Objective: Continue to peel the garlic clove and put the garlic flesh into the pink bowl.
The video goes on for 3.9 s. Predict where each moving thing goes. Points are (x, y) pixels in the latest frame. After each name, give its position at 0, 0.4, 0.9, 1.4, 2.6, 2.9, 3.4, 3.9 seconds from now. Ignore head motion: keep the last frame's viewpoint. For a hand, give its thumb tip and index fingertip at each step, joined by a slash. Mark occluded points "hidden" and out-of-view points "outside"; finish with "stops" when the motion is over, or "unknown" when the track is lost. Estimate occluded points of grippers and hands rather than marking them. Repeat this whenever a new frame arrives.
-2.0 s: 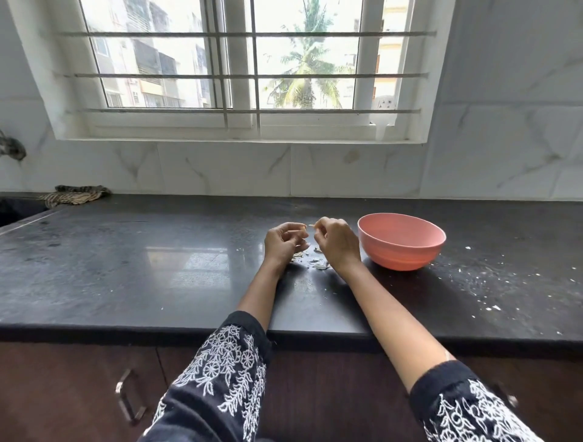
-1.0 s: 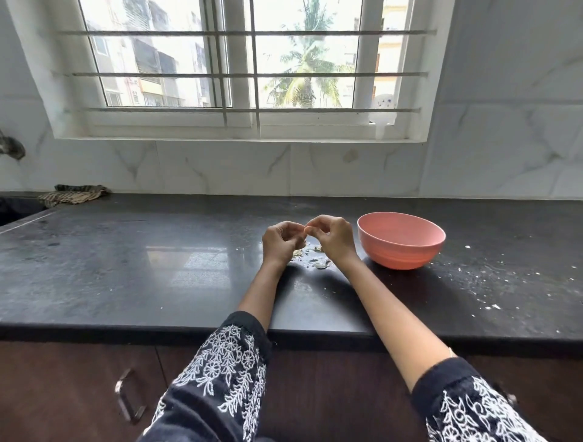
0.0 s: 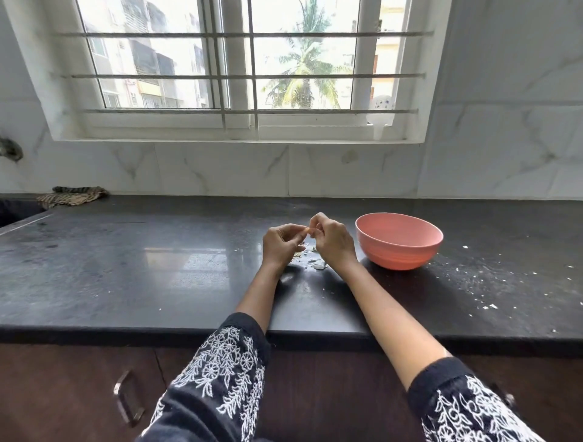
small garlic clove: (307, 230) (304, 226) (302, 225) (303, 228) (298, 229) (295, 225) (295, 227) (300, 229)
left hand: (307, 232)/(307, 229) (303, 229)/(305, 228) (304, 228)/(303, 227) (307, 231)/(305, 228) (293, 225)/(299, 226) (291, 223)/(296, 224) (299, 228)/(300, 226) (302, 230)/(302, 228)
right hand: (313, 229)/(312, 231) (313, 231)/(309, 232) (312, 225)/(312, 228) (307, 227)/(305, 230) (315, 230)/(309, 229) (325, 229)/(310, 226) (299, 231)/(304, 236) (303, 231)/(307, 236)

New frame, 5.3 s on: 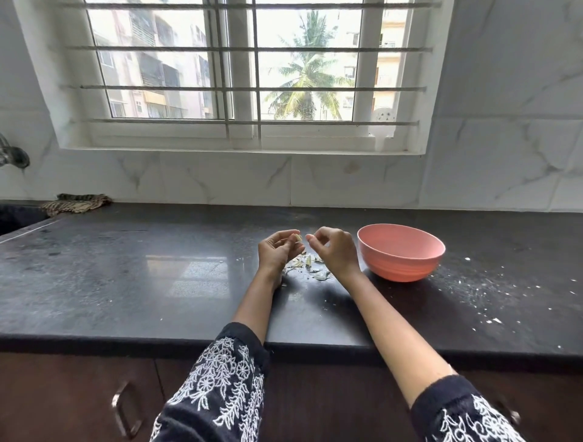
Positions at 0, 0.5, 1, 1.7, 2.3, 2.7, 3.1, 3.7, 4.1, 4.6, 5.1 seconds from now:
left hand: (297, 237)/(299, 234) (303, 243)/(303, 237) (305, 242)/(302, 238) (304, 240)/(301, 239) (307, 243)/(302, 243) (307, 244)/(300, 246) (300, 246)/(299, 239) (328, 228)/(334, 235) (367, 257)/(368, 234) (372, 264)/(363, 233) (329, 243)/(328, 236)
right hand: (307, 237)/(313, 247) (301, 241)/(304, 242) (301, 239)/(306, 237) (319, 231)/(314, 224) (311, 234)/(309, 233) (306, 241)/(300, 244) (308, 242)/(306, 239) (366, 206)/(359, 209) (409, 240)/(394, 234) (404, 240)/(390, 239) (377, 212)/(374, 216)

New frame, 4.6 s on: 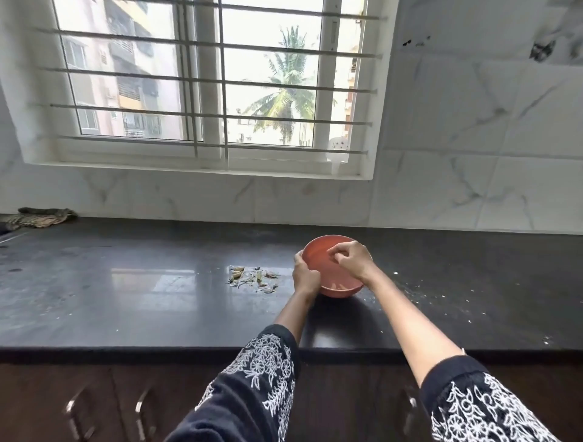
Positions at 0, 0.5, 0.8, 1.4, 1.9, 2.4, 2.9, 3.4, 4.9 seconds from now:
small garlic clove: hidden hidden hidden (234, 266) (233, 265) (261, 261) (256, 254) stops
left hand: (309, 276)/(305, 250) (276, 259)/(276, 252) (237, 268)/(234, 266) (229, 260)/(232, 264) (233, 261)/(236, 262) (259, 263)/(259, 258) (255, 255)/(254, 254) (259, 254)/(254, 257) (253, 260)/(256, 252)
right hand: (337, 256)/(326, 255) (315, 233)/(314, 236) (272, 240)/(271, 240) (244, 265)/(238, 264) (249, 250)/(245, 250) (264, 260)/(260, 261) (257, 255)/(256, 250) (257, 255)/(256, 253) (267, 267)/(264, 266)

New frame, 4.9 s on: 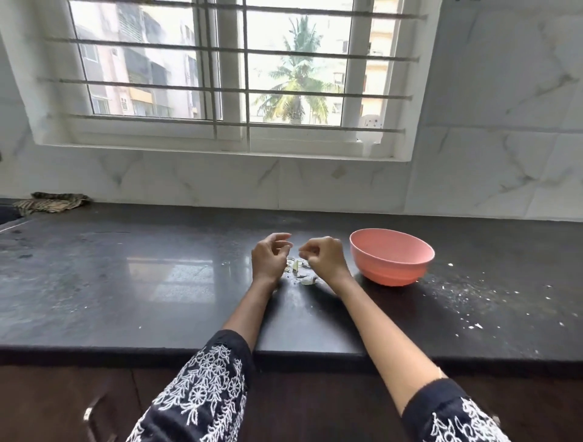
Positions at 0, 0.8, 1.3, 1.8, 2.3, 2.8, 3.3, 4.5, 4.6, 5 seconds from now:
small garlic clove: (289, 245) (298, 237) (299, 241) (302, 242) (300, 241) (300, 240) (287, 238) (292, 241) stops
left hand: (287, 248)/(289, 239) (298, 237)/(300, 241) (297, 241)/(300, 243) (301, 244)/(303, 244) (299, 240)/(302, 242) (299, 241)/(300, 241) (284, 234)/(287, 235) (292, 242)/(291, 239) stops
right hand: (304, 256)/(299, 255) (298, 235)/(299, 231) (298, 239)/(302, 238) (301, 241)/(305, 242) (298, 240)/(303, 241) (296, 239)/(299, 240) (296, 243)/(297, 242) (293, 246)/(293, 249) (294, 248)/(292, 250) (295, 242)/(299, 249)

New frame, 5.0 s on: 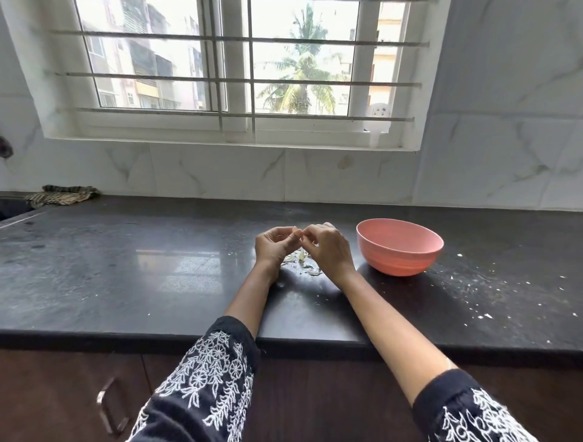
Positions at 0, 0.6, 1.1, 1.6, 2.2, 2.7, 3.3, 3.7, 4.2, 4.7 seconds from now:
right hand: (301, 233)/(306, 241) (318, 231)/(315, 234) (315, 234)/(311, 228) (304, 236)/(303, 239) (305, 239)/(304, 240) (308, 234)/(305, 237) (313, 234)/(311, 234) (314, 231)/(304, 220) (299, 234)/(302, 235) (301, 238)/(303, 239)

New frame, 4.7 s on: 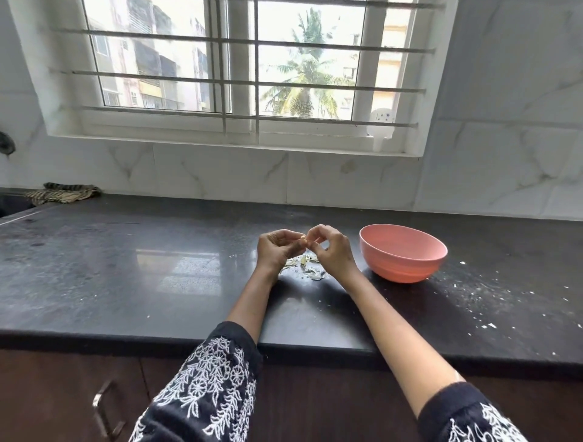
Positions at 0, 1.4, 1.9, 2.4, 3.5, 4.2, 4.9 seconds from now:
small garlic clove: (303, 241) (303, 238) (305, 239) (307, 240) (287, 227) (302, 237) (306, 239)
left hand: (307, 243)/(303, 240) (304, 242)/(304, 239) (307, 243)/(306, 237) (308, 244)/(307, 242) (288, 226)/(295, 226) (300, 239)/(300, 236) (303, 242)/(302, 236)
right hand: (304, 242)/(306, 243) (302, 239)/(302, 235) (308, 239)/(308, 244) (309, 242)/(310, 245) (321, 226)/(318, 241) (305, 237)/(305, 239) (311, 238)/(311, 242)

